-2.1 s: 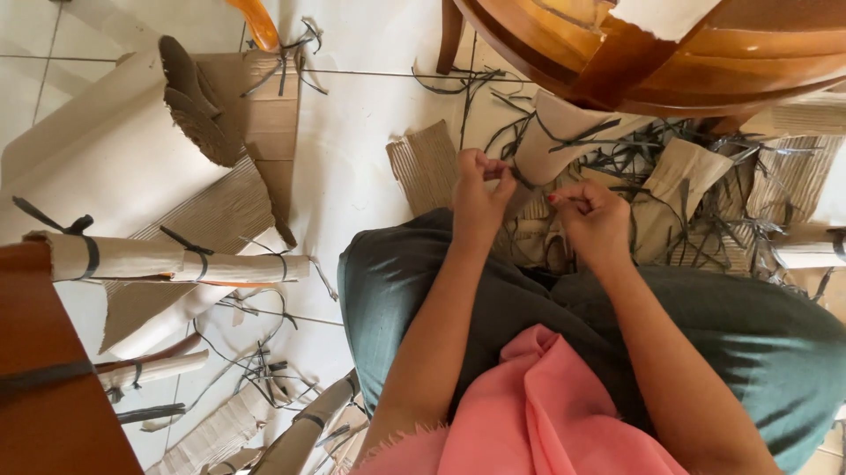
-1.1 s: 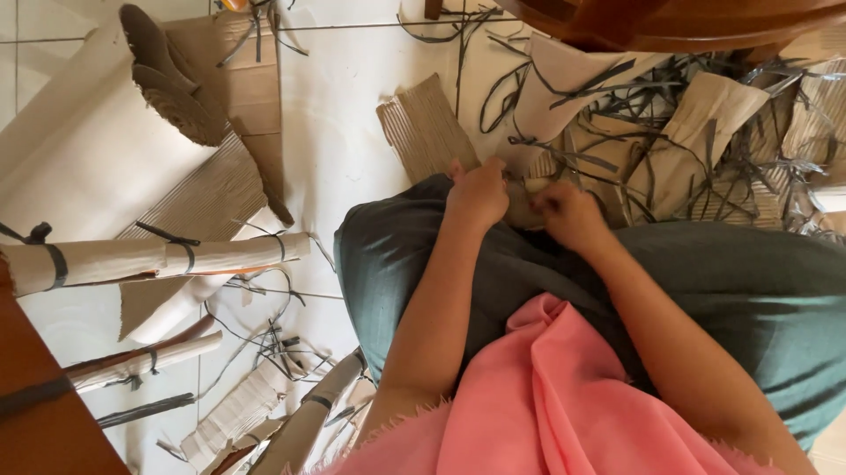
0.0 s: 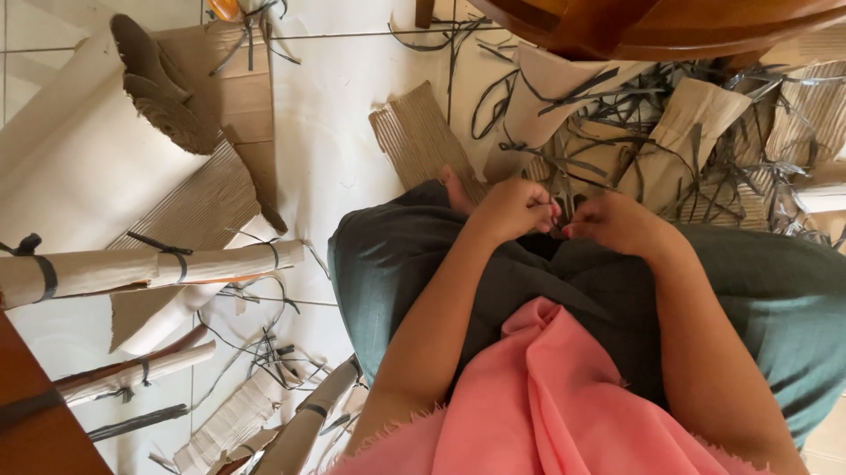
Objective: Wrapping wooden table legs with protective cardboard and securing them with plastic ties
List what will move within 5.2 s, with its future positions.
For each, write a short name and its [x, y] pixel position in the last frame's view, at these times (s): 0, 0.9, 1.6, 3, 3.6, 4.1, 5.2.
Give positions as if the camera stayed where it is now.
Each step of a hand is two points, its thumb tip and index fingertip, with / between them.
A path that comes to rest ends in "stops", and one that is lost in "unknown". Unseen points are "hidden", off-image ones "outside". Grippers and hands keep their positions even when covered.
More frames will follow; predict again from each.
black plastic raffia strip: [560, 218] [562, 179] [568, 163] [528, 199] [553, 203] [555, 216] [583, 182]
left hand: [557, 215]/[553, 209] [557, 195]/[539, 169] [515, 176]/[513, 175] [508, 202]/[508, 173] [544, 229]/[532, 199] [566, 219]/[566, 210] [571, 191]/[580, 185]
right hand: [574, 226]/[577, 231] [591, 176]/[581, 174] [628, 161]/[619, 166] [549, 202]/[544, 206] [584, 186]/[583, 208] [622, 176]/[628, 152] [599, 191]/[596, 169]

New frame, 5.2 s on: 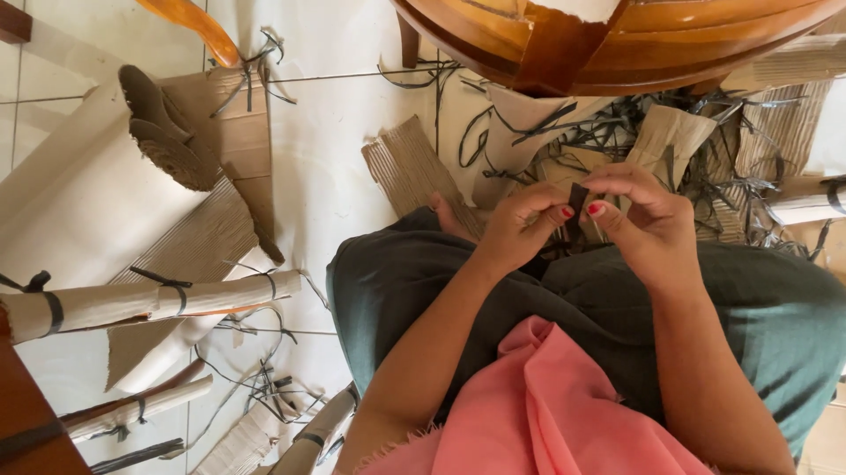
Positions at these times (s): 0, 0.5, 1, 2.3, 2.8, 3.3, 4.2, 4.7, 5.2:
left hand: [565, 213]/[574, 207] [575, 217]/[579, 215] [574, 218]/[575, 217] [581, 223]/[585, 228] [580, 223]/[584, 228] [577, 222]/[573, 226] [565, 204]/[563, 191] [566, 212]/[578, 204] [571, 212]/[552, 196]
right hand: [592, 214]/[588, 192] [592, 209]/[591, 196] [593, 214]/[596, 197] [597, 216]/[596, 203] [595, 214]/[593, 205] [594, 217]/[592, 207] [600, 205]/[594, 201] [601, 200]/[595, 191] [596, 215]/[605, 207]

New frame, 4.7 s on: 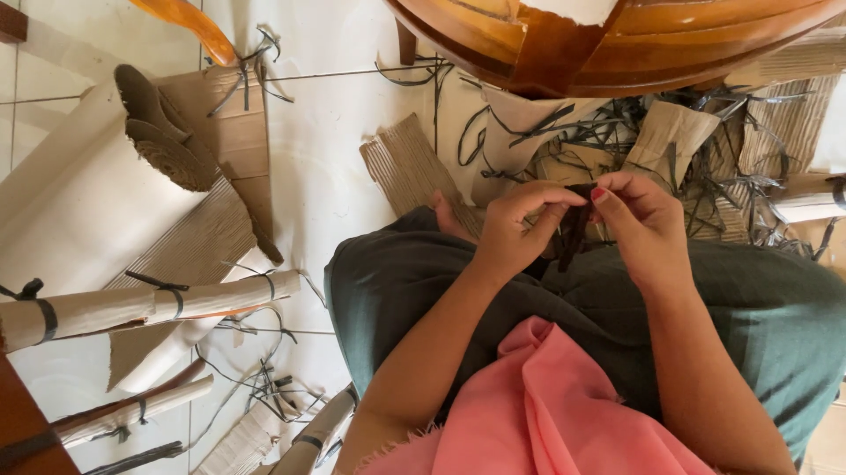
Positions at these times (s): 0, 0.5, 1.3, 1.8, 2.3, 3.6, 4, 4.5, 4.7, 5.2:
black plastic raffia strip: [576, 211] [582, 204] [589, 211] [591, 209] [590, 212] [546, 202] [580, 217] [540, 201] [519, 186] [569, 233]
left hand: [566, 210]/[578, 202] [571, 210]/[552, 193] [573, 217]/[564, 195] [576, 216]/[569, 196] [578, 220]/[580, 202] [486, 158]/[500, 156] [560, 229]/[554, 229] [470, 162]/[481, 181] [417, 142]/[430, 170] [575, 242]/[552, 234]
right hand: [601, 197]/[595, 188] [596, 213]/[605, 205] [600, 209]/[626, 209] [607, 206]/[613, 211] [604, 208]/[601, 209] [592, 225]/[589, 216] [643, 178]/[630, 191] [589, 188]/[605, 208] [581, 174]/[599, 206] [611, 176]/[600, 153]

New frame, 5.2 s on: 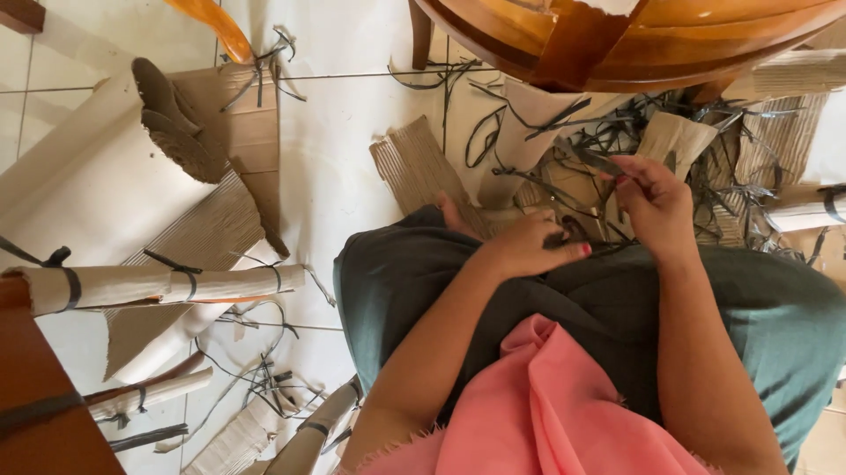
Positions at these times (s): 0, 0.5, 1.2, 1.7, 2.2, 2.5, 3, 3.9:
black plastic raffia strip: [582, 237] [556, 200] [475, 184] [498, 192] [514, 206] [517, 206] stops
left hand: [588, 246]/[564, 238] [533, 224]/[516, 216] [470, 189]/[458, 156] [490, 190]/[492, 203] [500, 210]/[499, 220] [513, 203]/[513, 215] [504, 210]/[519, 205] [511, 199]/[509, 197]
right hand: [625, 182]/[615, 158] [589, 168]/[591, 165] [525, 171]/[517, 170] [541, 179]/[534, 173] [532, 203]/[529, 201] [518, 220]/[517, 215] [524, 214]/[519, 208] [535, 213]/[527, 216]

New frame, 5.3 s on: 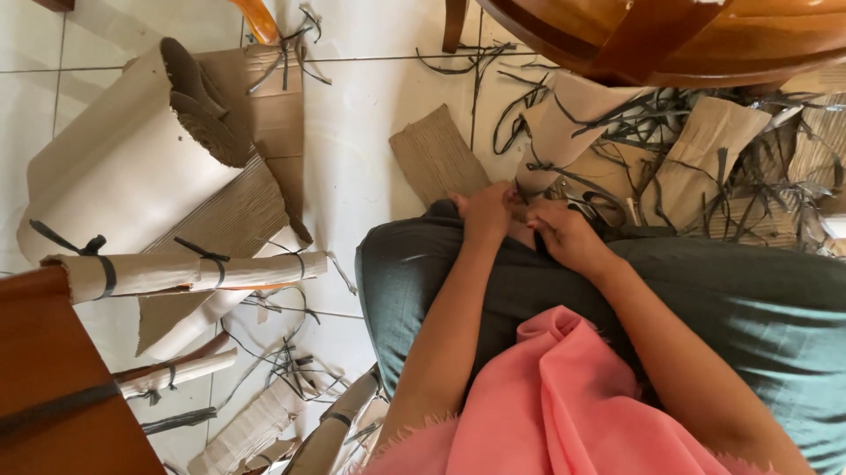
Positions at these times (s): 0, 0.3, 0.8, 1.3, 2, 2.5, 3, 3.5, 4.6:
left hand: [507, 200]/[515, 194] [495, 199]/[501, 194] [512, 193]/[526, 197] [521, 193]/[532, 190] [509, 178]/[500, 177] [511, 183]/[503, 177] [515, 198]/[490, 159] [519, 198]/[489, 174] [525, 204]/[497, 193]
right hand: [528, 219]/[530, 221] [552, 201]/[538, 202] [541, 206]/[539, 206] [532, 207]/[534, 202] [534, 191]/[531, 197] [529, 196]/[532, 204] [536, 194]/[533, 198] [534, 194]/[528, 191] [540, 197]/[538, 189]

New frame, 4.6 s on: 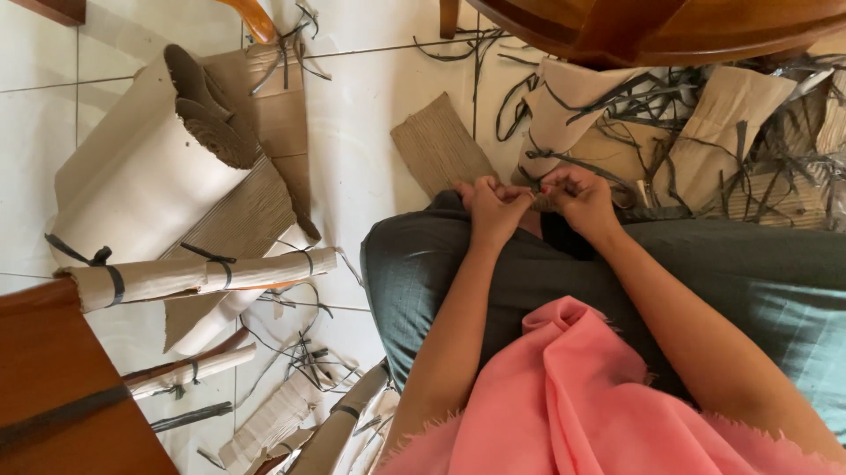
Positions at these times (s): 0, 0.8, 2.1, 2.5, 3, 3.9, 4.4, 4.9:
black plastic raffia strip: [537, 193] [537, 192] [536, 188] [533, 190] [535, 192] [527, 192] [541, 175] [535, 172]
left hand: [533, 197]/[504, 186] [541, 192]/[506, 189] [540, 199]/[507, 191] [533, 191]/[507, 187] [526, 192]/[507, 192] [511, 187]/[495, 188] [534, 208]/[532, 199] [543, 219]/[544, 211]
right hand: [548, 189]/[546, 181] [547, 194]/[538, 185] [545, 193]/[540, 187] [543, 199]/[539, 190] [546, 198]/[568, 187] [556, 188]/[575, 182] [621, 201]/[624, 193] [644, 174]/[643, 168]

